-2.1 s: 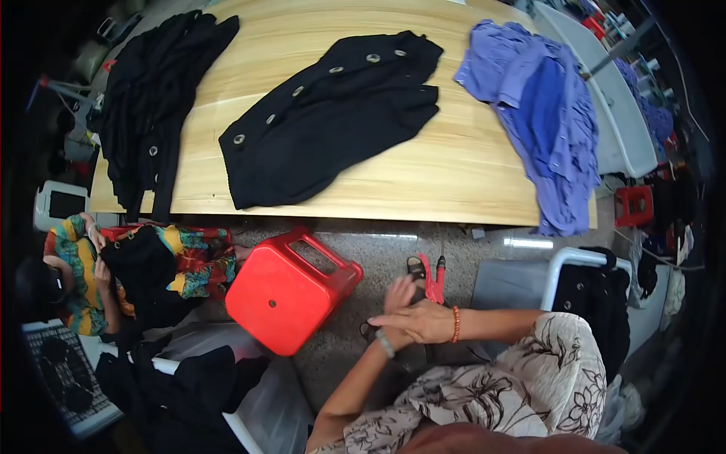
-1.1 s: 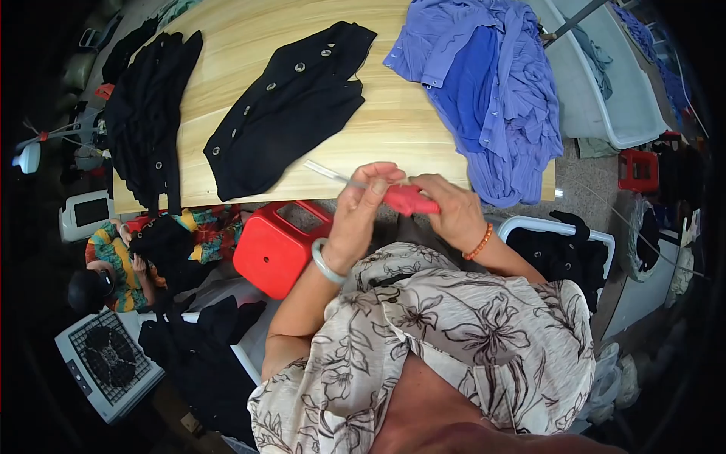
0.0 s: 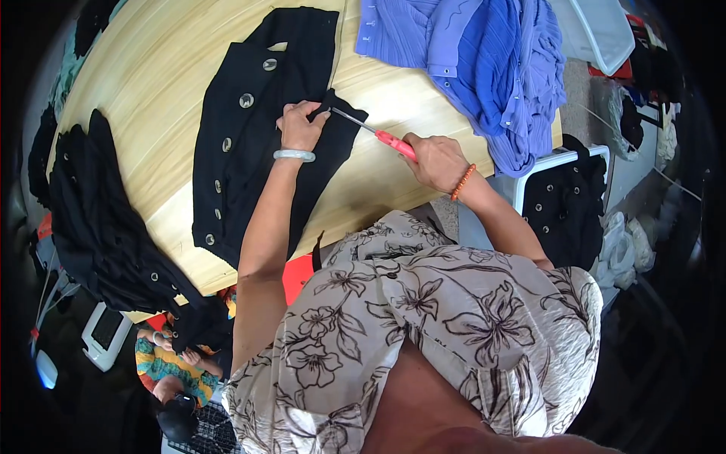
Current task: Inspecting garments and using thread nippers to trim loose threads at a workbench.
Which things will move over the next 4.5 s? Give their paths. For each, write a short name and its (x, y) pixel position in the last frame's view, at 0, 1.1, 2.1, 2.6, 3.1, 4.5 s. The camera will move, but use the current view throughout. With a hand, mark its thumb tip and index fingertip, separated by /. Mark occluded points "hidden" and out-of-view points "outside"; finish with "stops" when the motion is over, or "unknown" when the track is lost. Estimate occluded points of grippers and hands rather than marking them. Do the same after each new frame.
red air blow gun: (395, 144) (318, 251) (323, 239) stops
black buttoned vest: (267, 136) (270, 142) (261, 149) (263, 152) (273, 152) (259, 157)
left hand: (327, 116)/(321, 107) (279, 204)/(267, 192) (329, 141)/(329, 131) (322, 135)/(319, 123) (241, 237)/(223, 239) (227, 234)/(224, 234)
right hand: (406, 154)/(412, 146) (320, 248)/(314, 243) (374, 125)/(375, 118) (426, 28)/(419, 25) (350, 95)/(331, 71) (243, 227)/(240, 220)

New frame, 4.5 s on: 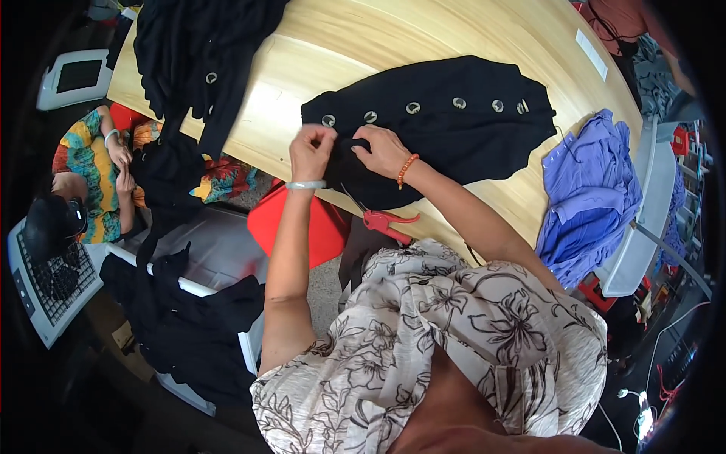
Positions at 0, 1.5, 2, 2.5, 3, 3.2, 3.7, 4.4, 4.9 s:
black buttoned vest: (431, 127) (436, 129) (433, 126) (444, 124) (444, 127) (441, 128) (437, 126) (451, 124) (451, 124)
left hand: (332, 134)/(329, 132) (338, 140)/(341, 136) (370, 122)/(373, 111) (371, 129)/(372, 129) (368, 147)/(374, 137) (370, 142)/(376, 136) (367, 141)/(366, 134) (404, 129)/(405, 125) (397, 147)/(405, 129)
right hand: (357, 149)/(358, 140) (361, 147)/(352, 137) (393, 148)/(393, 147) (382, 146)/(383, 137) (385, 153)/(384, 145) (396, 149)/(386, 142) (419, 152)/(421, 146) (419, 150)/(419, 142) (410, 147)/(415, 139)

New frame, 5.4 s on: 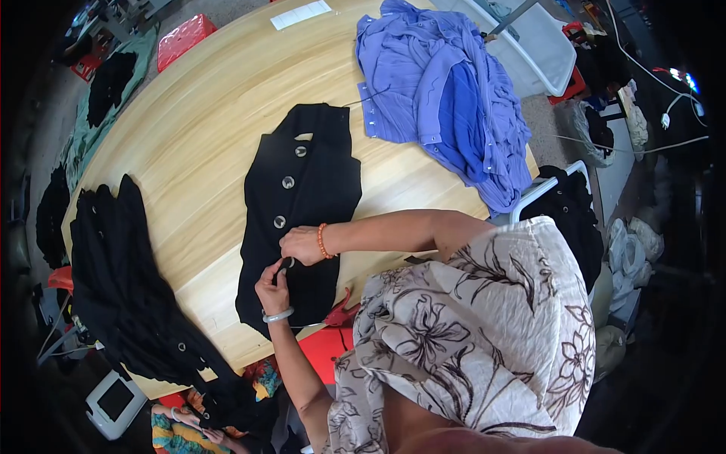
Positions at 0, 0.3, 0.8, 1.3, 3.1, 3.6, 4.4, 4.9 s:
left hand: (282, 271)/(281, 260) (283, 268)/(282, 263) (282, 226)/(277, 216) (283, 227)/(285, 226) (302, 201)/(304, 197) (303, 213)/(302, 203) (305, 211)/(297, 204) (321, 179)/(321, 179)
right hand: (300, 256)/(296, 255) (300, 263)/(298, 260) (305, 233)/(302, 231) (302, 231)/(295, 222) (317, 207)/(313, 197) (314, 209)/(313, 204) (349, 196)/(349, 190) (337, 192)/(333, 186)

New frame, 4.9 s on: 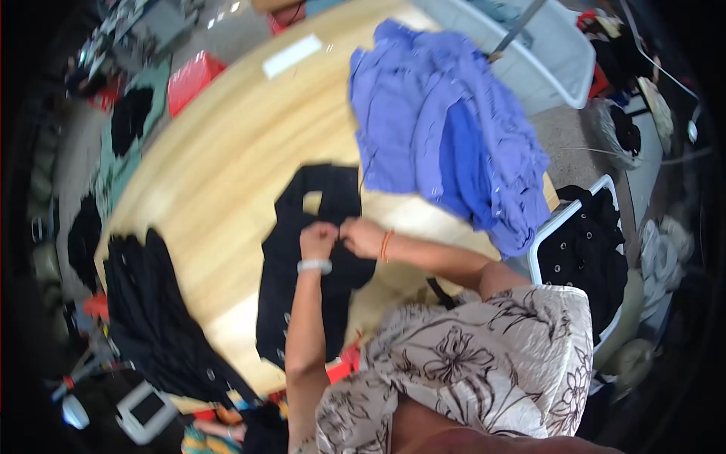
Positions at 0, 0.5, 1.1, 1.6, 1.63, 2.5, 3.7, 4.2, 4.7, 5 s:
red air blow gun: (351, 355) (351, 355) (351, 355) (351, 355) (351, 355) hidden hidden (336, 307) (326, 255) (294, 229)
black buttoned vest: (318, 255) (317, 258) (314, 268) (307, 280) (308, 277) (461, 223) hidden hidden hidden hidden
pile of black garments: (157, 318) (157, 318) (157, 318) (157, 318) (157, 318) (157, 318) (157, 318) (157, 318) (157, 318) (172, 324)
black buttoned vest: hidden hidden hidden (130, 345) (130, 345) (130, 345) (130, 345) (130, 345) (130, 345) (142, 318)
left hand: (333, 229)/(334, 229) (337, 249)/(336, 237) (337, 258)/(334, 254) (305, 301)/(282, 285) (304, 299)/(283, 285) (349, 295)/(341, 294) (347, 300)/(349, 283) (378, 300)/(376, 255) (182, 329)/(165, 332) (160, 371)/(161, 372)
right hand: (348, 243)/(345, 237) (347, 247)/(341, 237) (352, 259)/(350, 255) (348, 273)/(313, 245) (346, 279)/(306, 252) (487, 220)/(500, 194) (537, 272)/(539, 265) (385, 313)/(377, 301) (357, 263)/(372, 266) (337, 224)/(346, 229)

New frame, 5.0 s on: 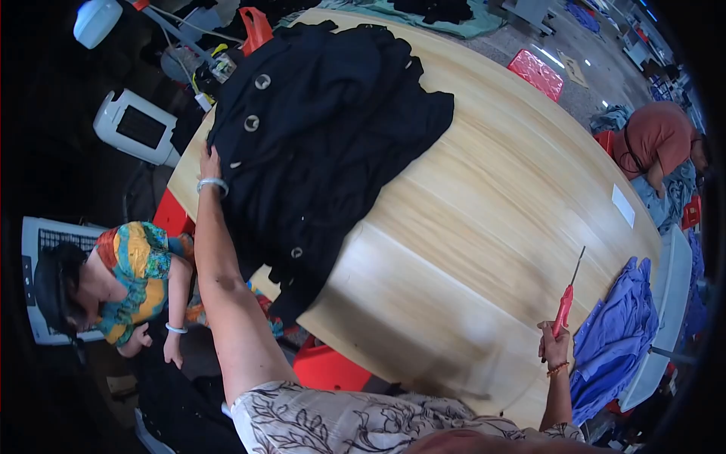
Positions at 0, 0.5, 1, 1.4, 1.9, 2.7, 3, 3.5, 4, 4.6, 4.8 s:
red air blow gun: (564, 306) (532, 250) (547, 252) (612, 265) (558, 192) (638, 302) (616, 294) (611, 300) (658, 319) (609, 362) (585, 361)
pile of black garments: (323, 148) (373, 177) (409, 181) (451, 191) (444, 193) (498, 230) stops
black buttoned vest: (301, 96) (333, 119) (435, 184) (481, 213) (451, 210) (545, 260) (571, 297) (592, 304) (617, 289) (561, 278) (558, 278)
left hand: (232, 141)/(228, 140) (296, 197)/(307, 201) (488, 262)/(482, 272) (467, 293)/(469, 294) (385, 211)/(378, 192) (446, 240)/(441, 218) (551, 276)/(579, 257) (632, 222)/(644, 211) (633, 36)/(639, 32) (510, 213)/(512, 201) (505, 217)/(507, 209)
right hand: (549, 324)/(545, 332) (519, 269)/(519, 255) (529, 276)/(532, 261) (588, 269)/(595, 256) (545, 208)/(546, 199) (612, 292)/(613, 284) (584, 292)/(591, 298) (579, 302)/(594, 299) (635, 310)/(643, 306) (589, 357)/(598, 353) (566, 356)/(580, 345)

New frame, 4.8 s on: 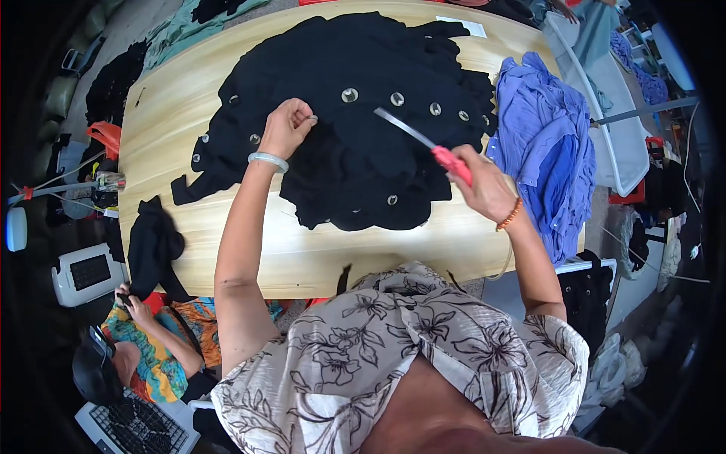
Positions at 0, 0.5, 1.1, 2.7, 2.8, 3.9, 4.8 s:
red air blow gun: (450, 163) (421, 161) (447, 167) (494, 196) stops
black buttoned vest: (383, 125) (383, 124) (406, 128) (407, 135) stops
left hand: (312, 121)/(307, 115) (347, 100)/(344, 85) (388, 106)/(393, 91) (453, 119)/(450, 107) (452, 119)/(450, 108) (453, 120)/(451, 107) (452, 118)/(453, 117)
right hand: (450, 174)/(455, 156) (423, 175)/(426, 156) (447, 179)/(450, 162) (497, 206)/(497, 192) stops

